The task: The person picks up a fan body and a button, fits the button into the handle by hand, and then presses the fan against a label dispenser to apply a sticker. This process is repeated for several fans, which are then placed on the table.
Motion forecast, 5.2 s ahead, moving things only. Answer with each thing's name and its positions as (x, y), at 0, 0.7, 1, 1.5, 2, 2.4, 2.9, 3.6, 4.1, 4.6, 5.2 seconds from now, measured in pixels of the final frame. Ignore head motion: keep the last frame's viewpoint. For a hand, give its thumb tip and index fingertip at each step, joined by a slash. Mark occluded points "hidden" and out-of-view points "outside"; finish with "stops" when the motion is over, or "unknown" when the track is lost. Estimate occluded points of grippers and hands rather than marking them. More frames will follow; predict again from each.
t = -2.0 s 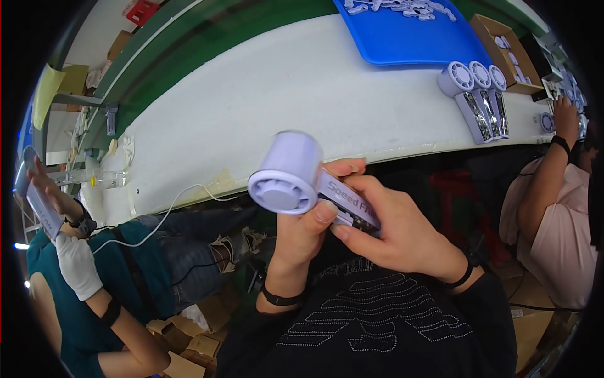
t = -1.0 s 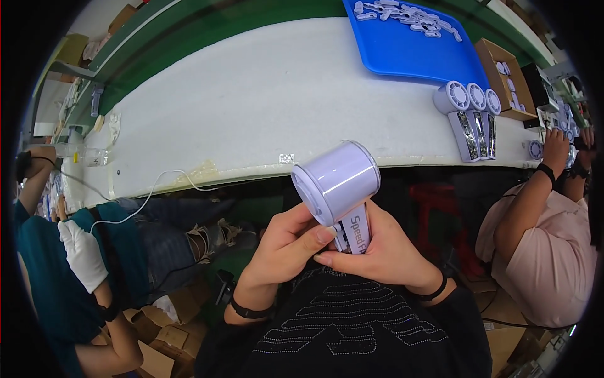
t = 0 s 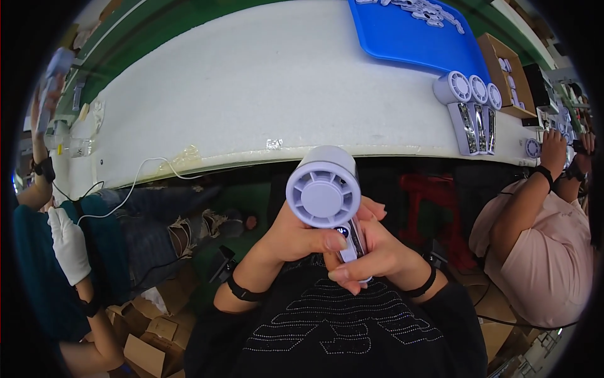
lavender handheld fan: (332, 208) (291, 192) (288, 210) (283, 192) (232, 81) (167, 85) (157, 94) (157, 94) (157, 94) hidden hidden
lavender handheld fan: (458, 108) (458, 108) (458, 108) (458, 108) (458, 108) (458, 108) (458, 108) (328, 120) (327, 122) stops
lavender button panel: hidden hidden hidden hidden hidden outside (416, 19) (345, 120) (344, 131) stops
left hand: (335, 245)/(364, 211) (303, 257)/(341, 180) (328, 284)/(346, 200) (311, 219)/(328, 180) (247, 92)/(207, 65) (171, 95)/(153, 93) (325, 57)/(326, 33) (318, 133)/(316, 90) (326, 133)/(338, 119) (325, 135)/(338, 123) (330, 139)/(343, 126)
right hand: (328, 273)/(334, 273) (297, 251)/(308, 210) (300, 264)/(304, 225) (296, 248)/(301, 216) (270, 139)/(278, 110) outside (425, 31)/(432, 24) (361, 130)/(363, 116) (353, 139)/(355, 129) stops

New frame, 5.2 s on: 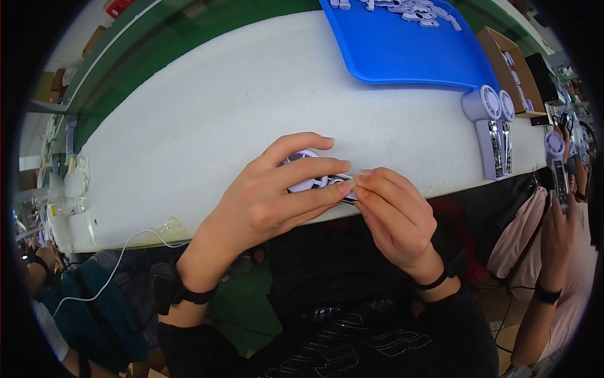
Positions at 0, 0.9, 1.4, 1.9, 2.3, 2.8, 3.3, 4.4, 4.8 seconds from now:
lavender handheld fan: (321, 178) (316, 176) (323, 203) (273, 258) (302, 275) (291, 283) (279, 299) (241, 297) (116, 161)
lavender handheld fan: (557, 163) (557, 163) (557, 163) (557, 163) (557, 163) (557, 163) (557, 163) (557, 163) (539, 160)
lavender button panel: (345, 184) (352, 199) (340, 281) (320, 322) (305, 349) (302, 346) hidden (278, 326) (122, 174)
left hand: (328, 201)/(341, 186) (325, 192)/(331, 175) (302, 242)/(275, 199) (312, 280)/(328, 224) (339, 330)/(347, 234) (324, 314)/(338, 242) (329, 306)/(334, 257) (268, 248)/(225, 166) (144, 153)/(121, 150)
right hand: (354, 198)/(358, 185) (354, 201)/(357, 182) (331, 267)/(334, 221) (296, 298)/(308, 269) (302, 301)/(319, 271) (309, 302)/(324, 271) (285, 309)/(296, 273) (282, 278)/(308, 247) (355, 6)/outside

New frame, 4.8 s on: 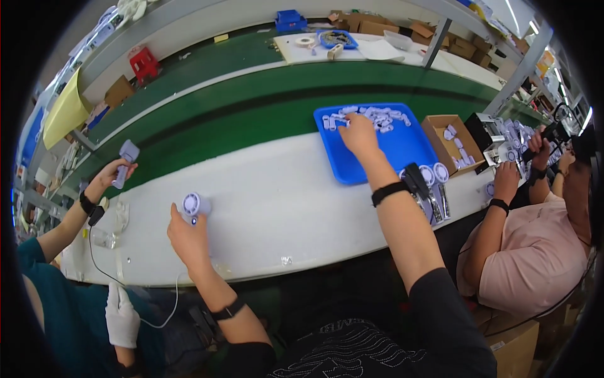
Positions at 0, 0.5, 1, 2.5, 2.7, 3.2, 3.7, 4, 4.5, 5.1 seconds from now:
lavender handheld fan: (195, 212) (209, 212) (209, 212) (209, 212) (209, 212) hidden hidden hidden hidden hidden
lavender handheld fan: (403, 199) (394, 203) (385, 207) (320, 234) (320, 237) stops
lavender button panel: (343, 121) (394, 145) (414, 212) (334, 235) (328, 240) stops
left hand: (198, 215)/(176, 208) (354, 202)/(355, 186) (369, 221)/(375, 193) (317, 243)/(321, 233) (316, 244)/(321, 235) (317, 246)/(323, 237) stops
right hand: (339, 127)/(346, 119) (396, 150)/(399, 138) (410, 220)/(414, 205) (336, 244)/(332, 235) (336, 246)/(334, 237) (337, 247)/(333, 238) stops

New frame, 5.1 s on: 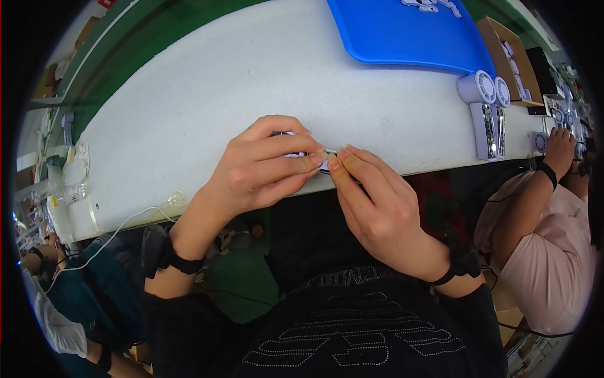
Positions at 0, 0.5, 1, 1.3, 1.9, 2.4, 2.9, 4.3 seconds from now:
lavender handheld fan: (311, 157) (312, 157) (311, 150) (296, 154) (297, 147) (291, 147) (293, 145) (298, 145)
lavender button panel: (325, 163) (325, 153) (321, 152) (306, 156) (309, 149) (309, 145) (303, 143) (308, 147)
left hand: (308, 167)/(316, 158) (304, 154)/(313, 144) (296, 156)/(309, 144) (287, 157)/(292, 152) (298, 153)/(299, 144) (302, 156)/(301, 135) (295, 154)/(295, 128) (289, 152)/(296, 137)
right hand: (344, 175)/(338, 161) (344, 165)/(338, 154) (343, 170)/(335, 155) (331, 174)/(323, 160) (327, 175)/(323, 155) (328, 164)/(327, 144) (321, 166)/(325, 143) (326, 164)/(322, 151)

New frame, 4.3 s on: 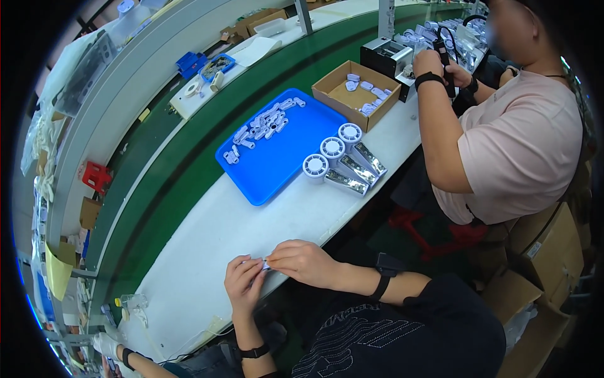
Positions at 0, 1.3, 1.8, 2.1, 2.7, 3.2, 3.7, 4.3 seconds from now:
lavender button panel: (266, 265) (270, 265) (272, 265) (274, 265) (268, 264) (267, 264) (270, 257) (276, 251)
left hand: (262, 272)/(259, 263) (267, 275)/(265, 268) (268, 274)/(267, 267) (271, 274)/(270, 267) (268, 269)/(264, 262) (264, 271)/(260, 264) (274, 266)/(264, 260) (277, 261)/(268, 252)
right hand: (276, 268)/(271, 263) (282, 271)/(275, 264) (287, 274)/(278, 266) (290, 275)/(279, 263) (281, 267)/(274, 259) (279, 264)/(274, 259) (280, 254)/(275, 250) (290, 247)/(282, 244)

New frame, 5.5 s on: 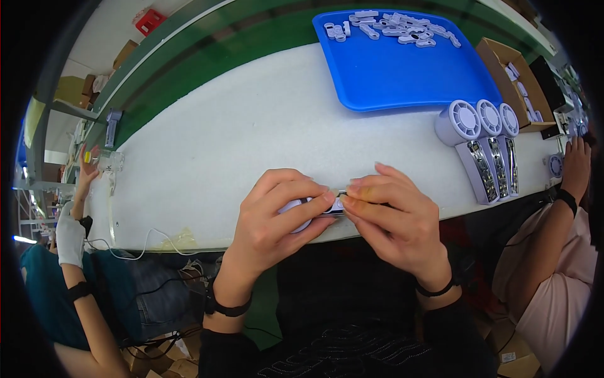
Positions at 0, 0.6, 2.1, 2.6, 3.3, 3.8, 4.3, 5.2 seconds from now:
lavender handheld fan: (317, 208) (323, 208) (287, 258) (282, 269) (300, 243) (289, 243) (172, 180) (163, 182)
lavender button panel: (337, 203) (344, 203) (307, 283) hidden hidden (304, 276) (183, 192) (169, 191)
lavender button panel: hidden hidden hidden hidden hidden hidden (343, 25) (506, 94)
left hand: (325, 216)/(328, 194) (329, 216)/(329, 194) (295, 304)/(276, 226) (302, 319)/(321, 275) (309, 284)/(333, 246) (293, 281)/(310, 232) (184, 163)/(160, 147) (422, 152)/(437, 116)
right hand: (356, 210)/(348, 199) (358, 215)/(362, 186) (298, 303)/(310, 262) (293, 318)/(305, 293) (295, 297)/(309, 282) (280, 294)/(297, 281) (336, 34)/(348, 33) (494, 114)/(496, 82)

